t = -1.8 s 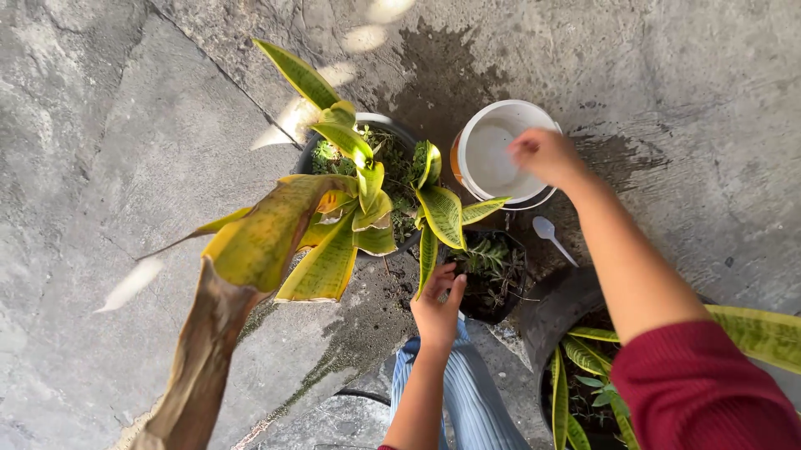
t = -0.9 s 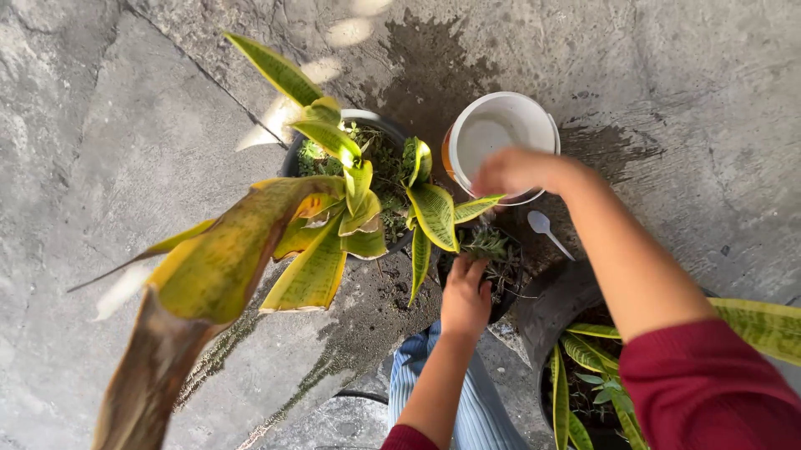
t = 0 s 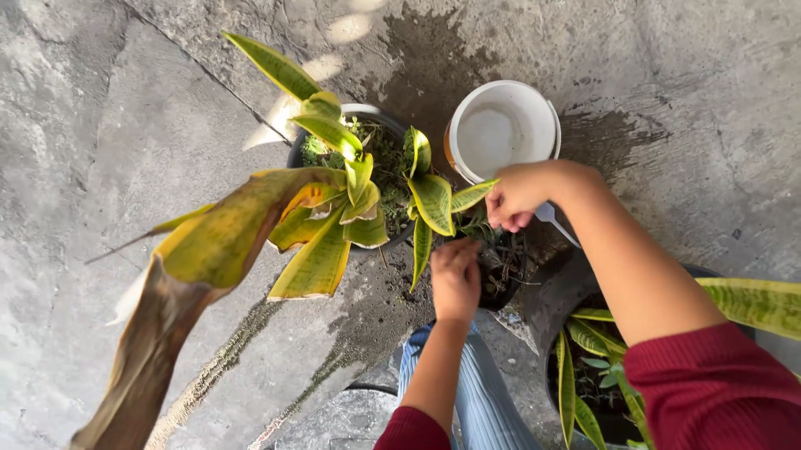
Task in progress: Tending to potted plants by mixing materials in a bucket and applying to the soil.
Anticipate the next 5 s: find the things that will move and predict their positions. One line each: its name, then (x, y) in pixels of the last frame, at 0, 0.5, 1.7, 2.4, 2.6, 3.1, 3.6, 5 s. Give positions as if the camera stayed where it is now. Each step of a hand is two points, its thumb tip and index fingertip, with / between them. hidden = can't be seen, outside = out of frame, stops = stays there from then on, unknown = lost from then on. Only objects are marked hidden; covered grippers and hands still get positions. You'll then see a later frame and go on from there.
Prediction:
white and orange plastic bucket: (502, 132) (502, 132) (502, 132) (502, 132) (502, 132) (529, 113) (591, 234) (428, 350)
left hand: (472, 258)/(476, 245) (443, 274)/(436, 265) (432, 298)/(428, 282) (435, 301)/(416, 293) (436, 304)/(420, 291) (416, 315)/(412, 303) (492, 342)/(479, 302) (400, 392)/(374, 349)
right hand: (492, 226)/(492, 229) (504, 277)/(500, 269) (490, 137)/(480, 150) (443, 284)/(458, 293) (477, 217)/(477, 219) (528, 160)/(520, 159) (595, 309)/(604, 288) (475, 292)/(483, 309)

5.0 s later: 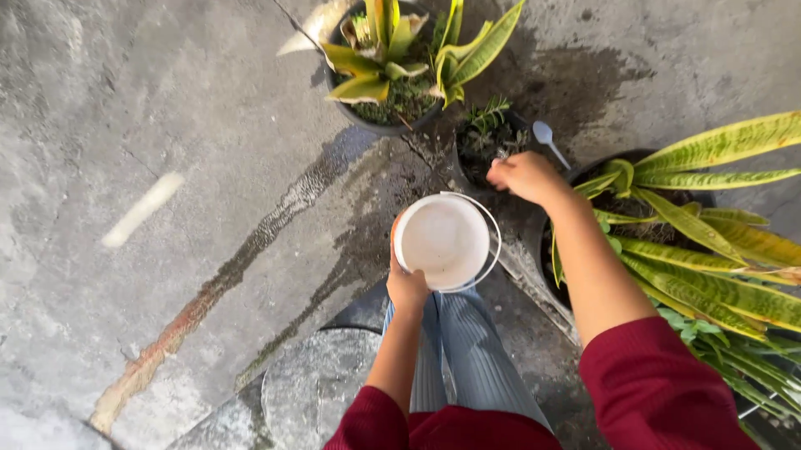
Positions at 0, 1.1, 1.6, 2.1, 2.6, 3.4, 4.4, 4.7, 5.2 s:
white and orange plastic bucket: (442, 241) (449, 240) (448, 239) (448, 238) (460, 242) (459, 244) (453, 250) (450, 251) (457, 246)
left hand: (416, 275)/(392, 241) (422, 274)/(395, 240) (421, 270)/(396, 237) (420, 272)/(394, 237) (432, 273)/(404, 239) (432, 274)/(405, 240) (428, 279)/(399, 243) (424, 282)/(397, 249) (431, 276)/(402, 238)
right hand: (493, 166)/(498, 186) (501, 165)/(493, 168) (442, 229)/(458, 237) (442, 245)/(441, 246) (507, 161)/(502, 179) (471, 212)/(481, 228) (469, 186)/(467, 206) (464, 169)/(453, 182) (462, 223)/(464, 238)

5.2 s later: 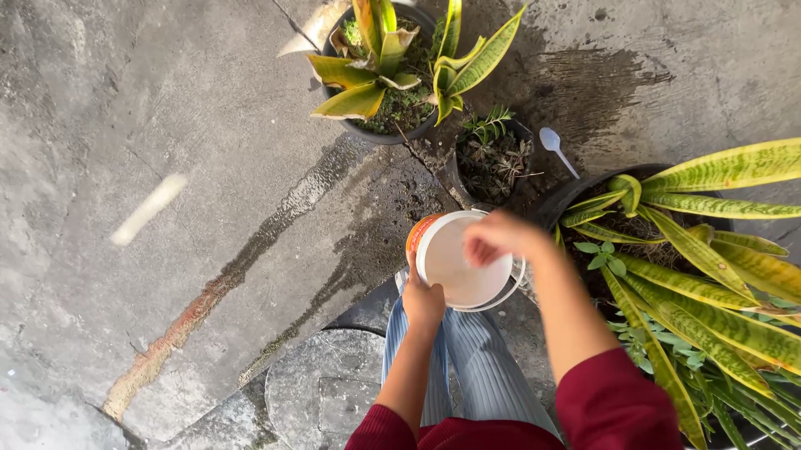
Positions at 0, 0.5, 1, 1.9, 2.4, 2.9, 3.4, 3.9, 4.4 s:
white and orange plastic bucket: (461, 259) (444, 261) (490, 218) (540, 25) (531, 49) stops
left hand: (434, 288)/(406, 248) (419, 294)/(392, 262) (436, 264)/(400, 235) (452, 222)/(450, 218) (442, 227)/(439, 219) (434, 241)/(440, 201) (471, 324)/(474, 294) (411, 409)/(412, 395) outside
right hand: (467, 235)/(468, 250) (471, 235)/(490, 209) (531, 237)/(541, 203) (549, 69)/(561, 67) (564, 50)/(601, 46) (514, 162)/(533, 127) (539, 328)/(550, 319) outside outside

